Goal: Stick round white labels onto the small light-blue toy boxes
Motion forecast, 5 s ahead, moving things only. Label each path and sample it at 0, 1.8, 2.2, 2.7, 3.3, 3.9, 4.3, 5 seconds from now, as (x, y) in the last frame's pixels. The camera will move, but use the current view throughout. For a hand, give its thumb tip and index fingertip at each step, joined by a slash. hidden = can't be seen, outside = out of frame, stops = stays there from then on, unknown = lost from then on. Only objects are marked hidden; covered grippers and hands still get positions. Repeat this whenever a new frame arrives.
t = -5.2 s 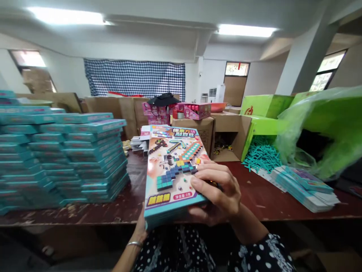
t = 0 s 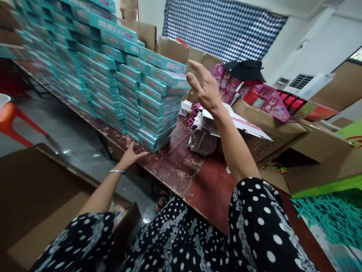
small light-blue toy box: hidden (174, 53) (175, 67) (168, 66) stops
left hand: (149, 150)/(136, 140) (163, 44)/(167, 54) (166, 74)/(167, 65) (145, 138)/(144, 140) (136, 67)/(135, 58) (138, 70)/(137, 68) (144, 137)/(142, 138) (143, 139)/(141, 140)
right hand: (186, 76)/(183, 63) (187, 50)/(187, 59) (194, 62)/(192, 70) (185, 52)/(175, 67) (181, 55)/(175, 68) (180, 58)/(175, 70) (182, 59)/(174, 68) (181, 55)/(177, 70)

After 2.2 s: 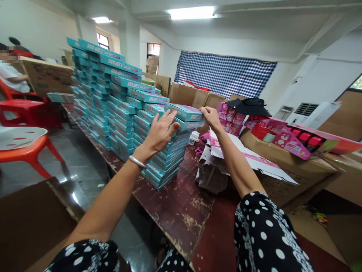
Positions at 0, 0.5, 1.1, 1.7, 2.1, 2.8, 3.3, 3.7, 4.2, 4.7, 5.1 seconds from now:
small light-blue toy box: (184, 113) (178, 113) (177, 114) (179, 114) (178, 113) (178, 113) (185, 113) stops
stack of light-blue toy boxes: (169, 153) (169, 153) (169, 153) (169, 153) (169, 153) (169, 153) (171, 146) (170, 150) (171, 150) (172, 141) (172, 146)
left hand: (176, 124)/(178, 113) (151, 174)/(149, 176) (151, 114)/(151, 108) (152, 117)/(151, 114) (150, 172)/(148, 173) (149, 174)/(146, 174) (148, 172)/(147, 172) (164, 114)/(164, 110) (145, 135)/(142, 129) (167, 192)/(146, 176) (167, 189)/(147, 175)
right hand: (201, 107)/(199, 112) (194, 104)/(184, 112) (190, 107)/(184, 113) (189, 109)/(184, 115) (190, 109)/(184, 113) (190, 107)/(186, 115) (196, 104)/(187, 112) (196, 104)/(187, 111) (197, 104)/(187, 112) (197, 108)/(185, 110) (197, 104)/(187, 111)

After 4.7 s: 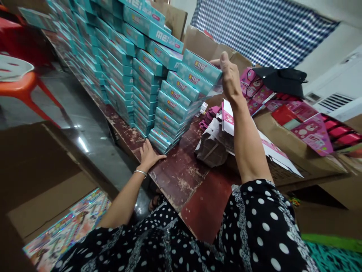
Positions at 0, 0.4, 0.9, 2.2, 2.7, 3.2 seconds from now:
small light-blue toy box: (203, 67) (203, 69) (204, 73) (178, 94) (260, 196) (311, 260)
stack of light-blue toy boxes: (178, 108) (177, 113) (178, 117) (159, 126) (186, 160) (211, 192)
left hand: (166, 158)/(147, 139) (166, 155)/(147, 138) (167, 157)/(149, 141) (134, 171)/(132, 164) unknown
right hand: (225, 61)/(204, 65) (227, 54)/(206, 67) (227, 55)/(208, 67) (256, 53)/(178, 50) unknown

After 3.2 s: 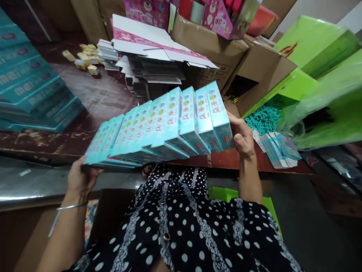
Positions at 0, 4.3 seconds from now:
right hand: (233, 135)/(221, 118) (223, 189)/(226, 163)

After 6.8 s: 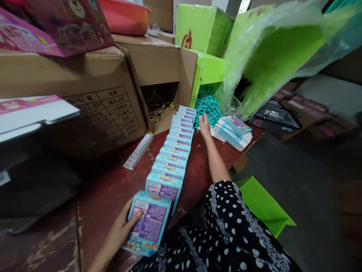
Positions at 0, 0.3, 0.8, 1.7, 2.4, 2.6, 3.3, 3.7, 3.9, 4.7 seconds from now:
stack of light-blue toy boxes: (173, 159) (169, 165) (171, 167) (168, 160) stops
white label sheet: (139, 151) (139, 151) (139, 151) (140, 151) outside outside (142, 261) (150, 247) (149, 245) (147, 251)
left hand: (141, 207)/(140, 194) (140, 217)/(138, 206) (146, 211)/(145, 198) (134, 156)/(129, 158) unknown
right hand: (198, 116)/(198, 115) (166, 150)/(170, 135) (174, 219)/(186, 188) (177, 222)/(183, 196) outside/(140, 264) outside/(137, 252) (151, 236)/(154, 239) (160, 198)/(162, 202) (162, 195)/(163, 198) (146, 226)/(149, 228)

